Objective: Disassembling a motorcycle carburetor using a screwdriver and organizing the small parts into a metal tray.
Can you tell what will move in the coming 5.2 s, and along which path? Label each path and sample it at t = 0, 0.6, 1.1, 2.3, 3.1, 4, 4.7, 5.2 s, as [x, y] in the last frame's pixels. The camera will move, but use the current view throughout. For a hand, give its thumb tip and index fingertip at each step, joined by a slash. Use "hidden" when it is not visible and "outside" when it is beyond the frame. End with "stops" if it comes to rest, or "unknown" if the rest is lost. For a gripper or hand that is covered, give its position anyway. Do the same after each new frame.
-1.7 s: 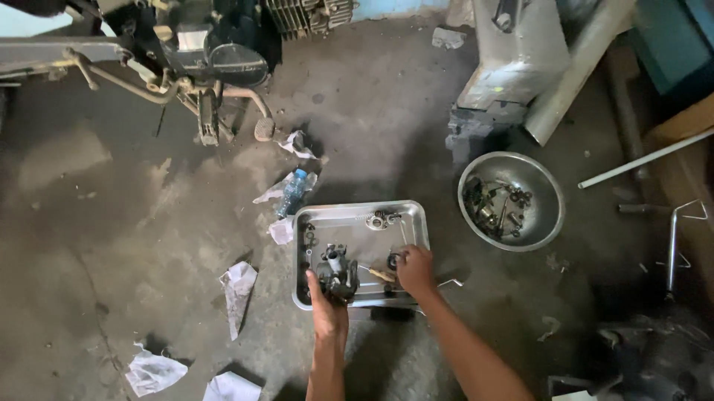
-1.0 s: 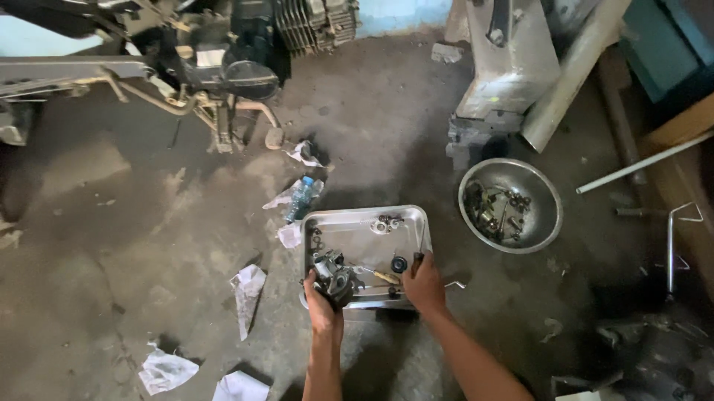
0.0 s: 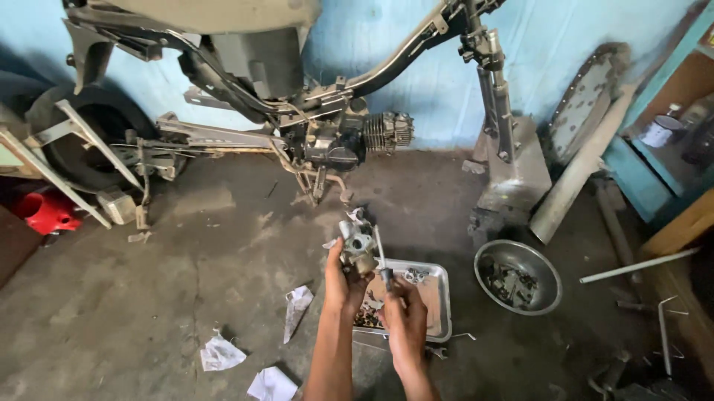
metal carburetor: [357, 244] [317, 254] [324, 210] [336, 212] [326, 235] [320, 244] [322, 229] [330, 236]
large screwdriver with black and amber handle: [386, 273] [345, 303] [349, 252] [366, 255] [362, 268] [362, 254] [371, 234] [377, 241]
left hand: [338, 242]/[355, 242] [295, 252]/[312, 247] [307, 204]/[316, 208] [327, 207]/[327, 211] [319, 234]/[316, 235] [314, 236]/[312, 244] [317, 216]/[305, 232] [326, 224]/[315, 240]
right hand: [389, 296]/[388, 282] [351, 326]/[351, 305] [352, 271]/[354, 251] [380, 262]/[369, 263] [376, 272]/[366, 266] [372, 273]/[368, 255] [381, 250]/[376, 232] [388, 258]/[383, 238]

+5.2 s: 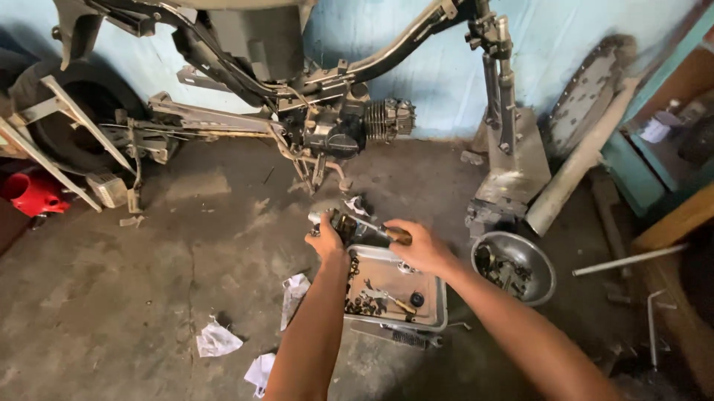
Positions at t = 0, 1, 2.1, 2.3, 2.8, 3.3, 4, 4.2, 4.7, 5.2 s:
metal carburetor: [332, 225] [347, 220] [347, 221] [349, 217] [349, 222] [352, 219] [356, 221] [357, 221] [361, 222] [363, 223]
large screwdriver with black and amber handle: [383, 231] [390, 234] [392, 236] [392, 232] [391, 233] [396, 235] [399, 239] [399, 242] [402, 247] [405, 247]
left hand: [329, 212]/[317, 229] [346, 206]/[340, 217] [348, 205]/[343, 217] [349, 207]/[345, 218] [346, 209]/[339, 220] [350, 207]/[343, 218] [354, 207]/[345, 216] [358, 208]/[347, 215] [363, 209]/[351, 214] [364, 209]/[352, 214]
right hand: [393, 248]/[388, 228] [402, 254]/[395, 234] [403, 256]/[396, 234] [401, 246]/[401, 235] [397, 238]/[395, 253] [403, 244]/[400, 240] [405, 253]/[405, 243] [403, 260]/[405, 240] stops

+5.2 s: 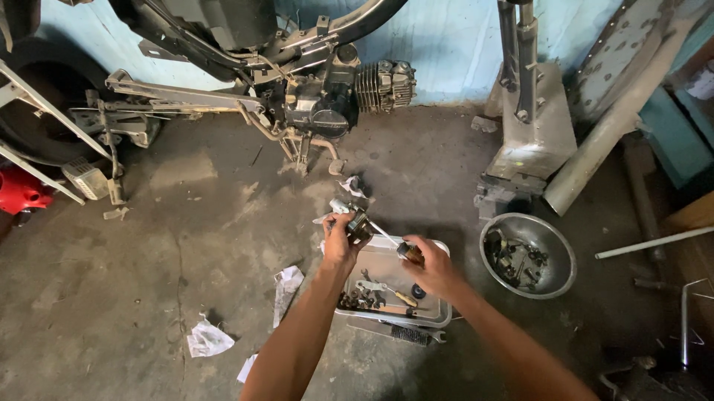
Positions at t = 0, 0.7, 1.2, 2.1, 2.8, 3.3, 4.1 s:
metal carburetor: [354, 223] [357, 227] [372, 233] [364, 237] [369, 234] [386, 230] [398, 224]
large screwdriver with black and amber handle: [403, 248] [407, 245] [406, 231] [440, 248] [436, 245] [412, 240] [428, 236]
left hand: [354, 208]/[340, 212] [358, 209]/[345, 214] [377, 220]/[363, 221] [366, 222]/[353, 229] [364, 217]/[355, 227] [362, 203]/[374, 214] [380, 196]/[382, 197]
right hand: [403, 263]/[403, 240] [404, 257]/[404, 243] [390, 239]/[394, 234] [433, 254]/[439, 256] [432, 254]/[435, 247] [395, 251]/[405, 230] [410, 234]/[417, 233]

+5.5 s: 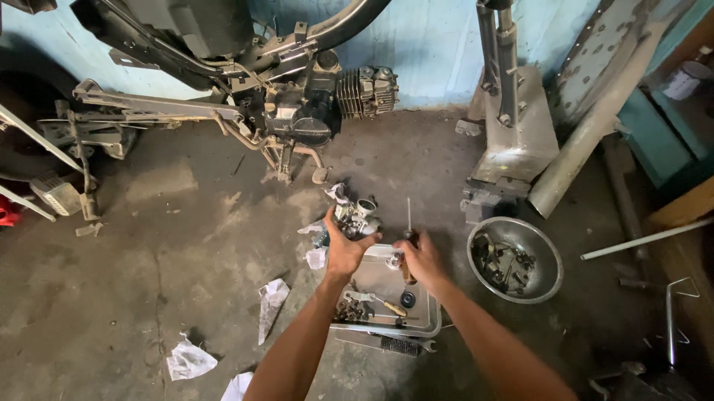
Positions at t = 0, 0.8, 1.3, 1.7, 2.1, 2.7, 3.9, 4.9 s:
metal carburetor: [356, 218] [345, 219] [343, 220] [341, 220] stops
large screwdriver with black and amber handle: [409, 237] [393, 247] stops
left hand: [382, 238]/[336, 206] [373, 240]/[329, 208] [371, 238]/[330, 209] [367, 240]/[328, 209] stops
right hand: [396, 244]/[401, 242] [398, 260]/[390, 240] [401, 261]/[391, 242] [402, 260]/[402, 251] [396, 262]/[399, 251] [395, 265]/[397, 253] [402, 266]/[404, 248] [399, 271]/[404, 260]

